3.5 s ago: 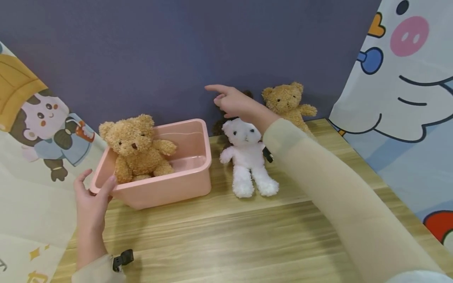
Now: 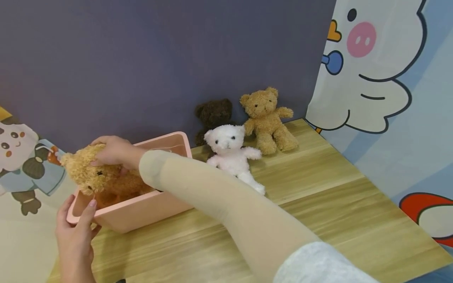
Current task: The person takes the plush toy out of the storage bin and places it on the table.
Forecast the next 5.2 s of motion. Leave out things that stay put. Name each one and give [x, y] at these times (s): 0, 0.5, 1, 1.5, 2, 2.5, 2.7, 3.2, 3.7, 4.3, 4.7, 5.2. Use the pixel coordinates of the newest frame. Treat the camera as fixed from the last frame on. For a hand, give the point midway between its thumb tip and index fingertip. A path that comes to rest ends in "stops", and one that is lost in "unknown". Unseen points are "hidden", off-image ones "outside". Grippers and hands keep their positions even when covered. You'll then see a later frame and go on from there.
large tan teddy bear: [106, 178] [102, 165] [95, 152] [88, 134] [105, 139] [184, 120] [217, 115] [272, 121] [296, 141] [295, 148] [289, 152] [285, 153]
right hand: [88, 153] [84, 134] [84, 116] [116, 112] [169, 128] [247, 122] [276, 119] [324, 119] [335, 123] [313, 121] [304, 122] [294, 122]

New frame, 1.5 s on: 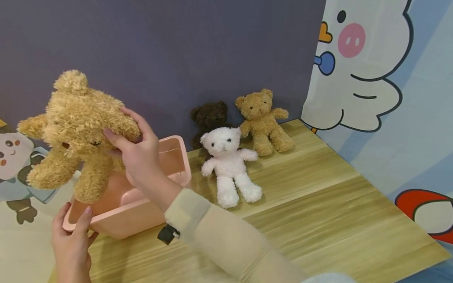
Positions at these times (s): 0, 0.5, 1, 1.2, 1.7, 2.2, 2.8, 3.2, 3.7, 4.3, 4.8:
large tan teddy bear: [82, 140] [99, 144] [179, 123] [211, 117] [266, 122] [290, 141] [290, 148] [285, 152] [281, 153] [281, 152] [278, 151]
right hand: [111, 117] [163, 132] [240, 124] [268, 120] [315, 119] [326, 123] [306, 121] [297, 122] [288, 122] stops

